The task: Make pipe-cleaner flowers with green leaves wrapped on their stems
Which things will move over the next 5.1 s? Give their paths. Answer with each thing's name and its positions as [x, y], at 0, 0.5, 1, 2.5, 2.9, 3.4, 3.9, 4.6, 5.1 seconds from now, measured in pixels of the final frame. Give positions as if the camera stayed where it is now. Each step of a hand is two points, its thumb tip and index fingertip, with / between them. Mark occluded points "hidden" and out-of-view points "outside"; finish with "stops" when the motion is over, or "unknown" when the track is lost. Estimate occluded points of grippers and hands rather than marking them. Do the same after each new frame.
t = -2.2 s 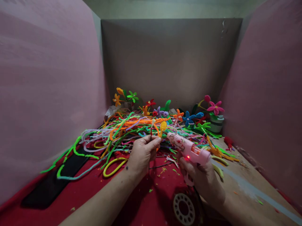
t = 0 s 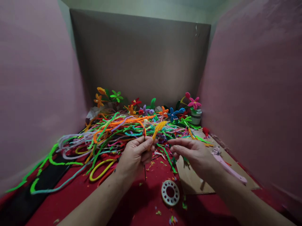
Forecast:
thin wire stem with pale stamens: [144, 140] [150, 145] [153, 141] [156, 146] [157, 148] [158, 148] [158, 148] [159, 144] [162, 146]
yellow-orange pipe-cleaner petal: [159, 127] [168, 132] [170, 131] [168, 136] [168, 139] [169, 140] [169, 140] [167, 138] [167, 143]
left hand: [154, 140]/[156, 143] [157, 141]/[160, 148] [157, 141]/[160, 141] [160, 147]/[157, 143] [162, 151]/[159, 145] [161, 153]/[160, 147] [160, 154]/[157, 150] [159, 153]/[163, 142] [162, 154]/[165, 147]
right hand: [173, 146]/[169, 143] [161, 140]/[161, 139] [163, 140]/[163, 141] [160, 146]/[160, 147] [160, 147]/[159, 146] [160, 148]/[161, 149] [159, 149]/[163, 152] [160, 144]/[159, 145] [160, 148]/[163, 151]

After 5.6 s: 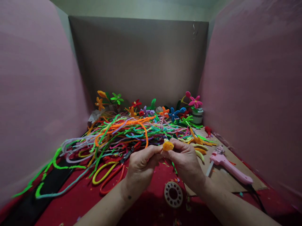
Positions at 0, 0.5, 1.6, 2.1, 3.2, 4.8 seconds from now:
pink hot glue gun: [226, 164] [226, 164] [226, 164] [226, 164] [226, 164] [239, 145]
thin wire stem with pale stamens: [164, 149] [160, 150] [162, 150] [152, 143] [155, 148] [154, 146]
yellow-orange pipe-cleaner petal: [168, 146] [162, 143] [158, 144] [146, 131] [151, 134] [150, 132]
yellow-orange pipe-cleaner petal: hidden hidden hidden hidden [183, 147] [169, 137]
left hand: [163, 156]/[169, 154] [163, 152]/[163, 152] [164, 155]/[161, 154] [156, 144]/[152, 145] [161, 147]/[159, 145] [158, 146]/[158, 148]
right hand: [162, 151]/[165, 156] [159, 151]/[164, 153] [164, 151]/[166, 154] [164, 147]/[166, 151] [190, 142]/[192, 150] [229, 159]/[228, 147]

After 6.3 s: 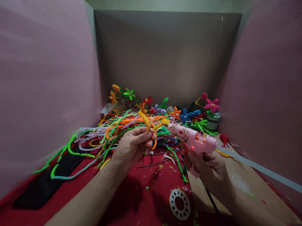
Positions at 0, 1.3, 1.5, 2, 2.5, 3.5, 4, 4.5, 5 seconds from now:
pink hot glue gun: [194, 141] [193, 142] [194, 142] [193, 142] [202, 155] [290, 201] stops
thin wire stem with pale stamens: [149, 132] [149, 132] [148, 133] [148, 132] [144, 128] [162, 142] [167, 149] stops
yellow-orange pipe-cleaner petal: [145, 119] [145, 119] [145, 120] [145, 119] [137, 115] [155, 126] [160, 132] [163, 133] [165, 135]
yellow-orange pipe-cleaner petal: [163, 123] [163, 123] [163, 123] [163, 123] [160, 117] [182, 132] [194, 138] [195, 138] [186, 139]
left hand: [153, 133]/[153, 134] [153, 133]/[153, 133] [153, 133]/[153, 134] [153, 133]/[153, 133] [148, 130]/[147, 131] [166, 146]/[165, 144] [173, 154]/[171, 153] [172, 154]/[171, 152] [172, 157]/[168, 146]
right hand: [188, 151]/[180, 146] [188, 154]/[190, 166] [187, 154]/[187, 161] [186, 156]/[188, 166] [202, 164]/[198, 148] [215, 170]/[204, 164] [180, 146]/[182, 145] [179, 149]/[183, 146] [174, 152]/[177, 150]

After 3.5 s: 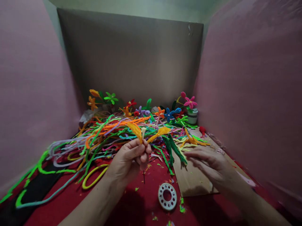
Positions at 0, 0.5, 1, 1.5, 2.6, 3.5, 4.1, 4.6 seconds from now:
thin wire stem with pale stamens: [143, 144] [148, 150] [149, 151] [150, 151] [150, 154] [149, 156] stops
yellow-orange pipe-cleaner petal: [135, 130] [140, 135] [143, 136] [146, 137] [146, 141] [144, 141] [145, 141] [146, 142]
yellow-orange pipe-cleaner petal: [161, 132] [169, 135] [171, 135] [164, 137] [160, 140] [161, 142] stops
left hand: [147, 147]/[147, 145] [153, 153]/[153, 153] [152, 153]/[152, 151] [153, 156]/[149, 146] [155, 160]/[150, 151] [153, 163]/[154, 154] [153, 165]/[150, 158] [156, 164]/[158, 154]
right hand: [192, 160]/[183, 157] [158, 145]/[160, 143] [159, 147]/[162, 144] [154, 152]/[156, 149] [152, 156]/[156, 154] [151, 157]/[156, 154] stops

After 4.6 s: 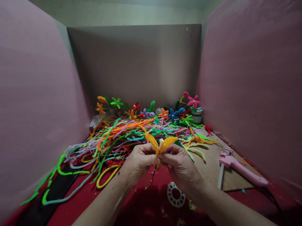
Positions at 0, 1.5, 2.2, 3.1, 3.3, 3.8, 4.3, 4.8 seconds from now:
pink hot glue gun: [236, 165] [236, 165] [236, 165] [236, 165] [236, 165] [235, 164] [247, 153] [208, 160]
thin wire stem with pale stamens: [158, 155] [157, 152] [155, 149] [167, 161] [165, 158] [162, 156] [159, 151] [157, 149]
yellow-orange pipe-cleaner petal: [152, 141] [151, 140] [149, 136] [162, 146] [161, 143] [159, 141] [158, 138] [155, 139]
yellow-orange pipe-cleaner petal: [168, 143] [164, 138] [161, 134] [177, 147] [175, 144] [172, 142] [166, 137] [162, 134]
yellow-orange pipe-cleaner petal: hidden [192, 133] [197, 120] [177, 157] [182, 149] [180, 144] [177, 147] [171, 140]
left hand: [163, 162]/[164, 152] [162, 155]/[159, 156] [160, 152]/[158, 150] [170, 166]/[169, 165] [169, 162]/[168, 162] [166, 159]/[164, 159] [164, 152]/[161, 156] [161, 150]/[157, 153]
right hand: [159, 156]/[164, 153] [194, 139]/[194, 137] [197, 123]/[197, 125] [184, 151]/[180, 146] [192, 139]/[182, 140] [235, 165]/[233, 159] [245, 162]/[240, 156] [206, 172]/[199, 168]

